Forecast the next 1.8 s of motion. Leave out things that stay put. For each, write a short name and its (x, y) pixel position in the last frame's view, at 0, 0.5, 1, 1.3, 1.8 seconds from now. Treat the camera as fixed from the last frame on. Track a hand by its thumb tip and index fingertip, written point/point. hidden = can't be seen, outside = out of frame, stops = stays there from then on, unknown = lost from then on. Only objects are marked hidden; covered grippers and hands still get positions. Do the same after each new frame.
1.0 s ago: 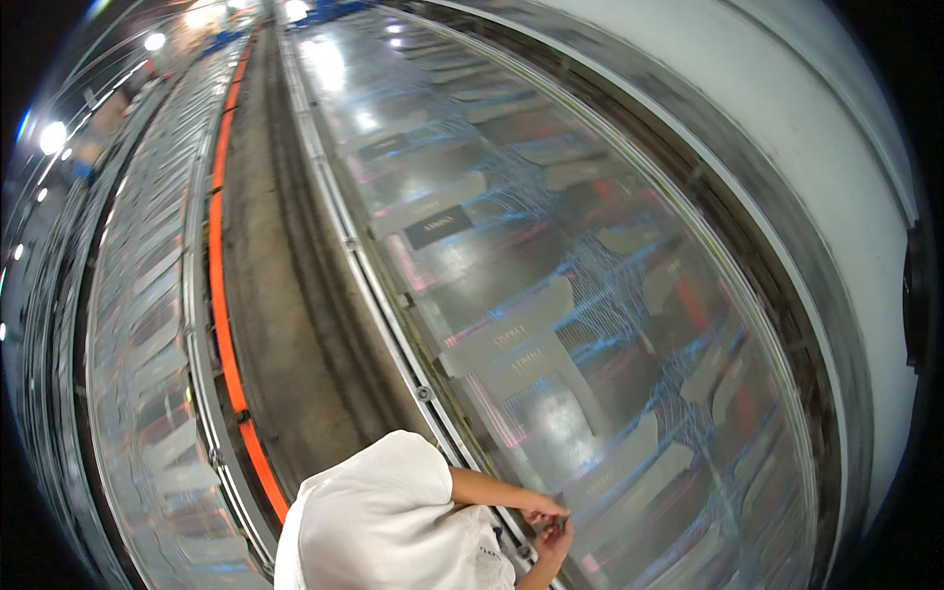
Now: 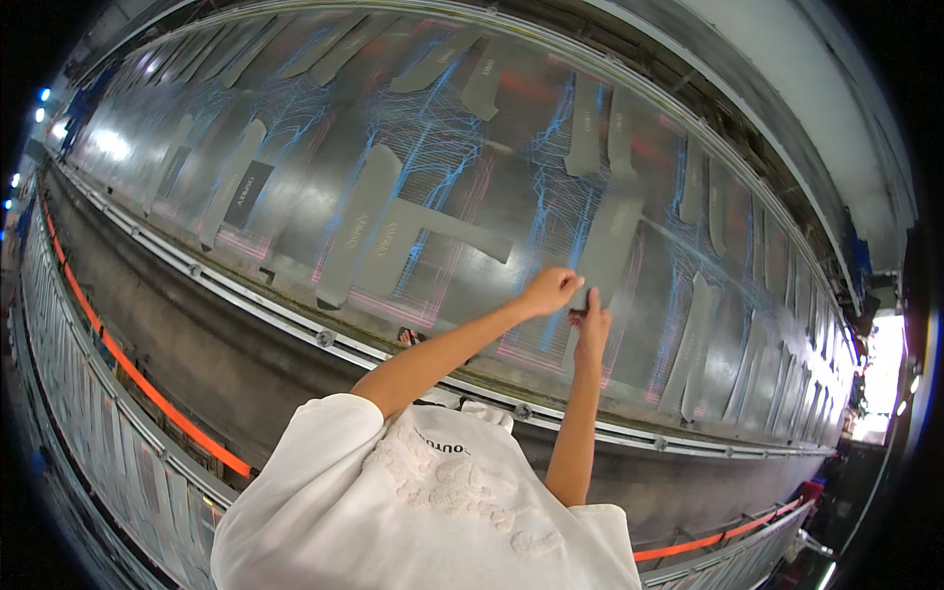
long grey printed fabric strip: (609, 236) (548, 264) stops
long grey printed fabric strip: (358, 226) (358, 226) (358, 226) (364, 214) (370, 89)
left hand: (583, 277)/(569, 292) (427, 312)/(423, 321) (341, 292)/(334, 307) (339, 273)/(336, 286) (294, 152)/(289, 186)
right hand: (592, 291)/(582, 302) (521, 362)/(524, 369) (359, 297)/(355, 318) (349, 270)/(342, 282) (328, 160)/(322, 183)

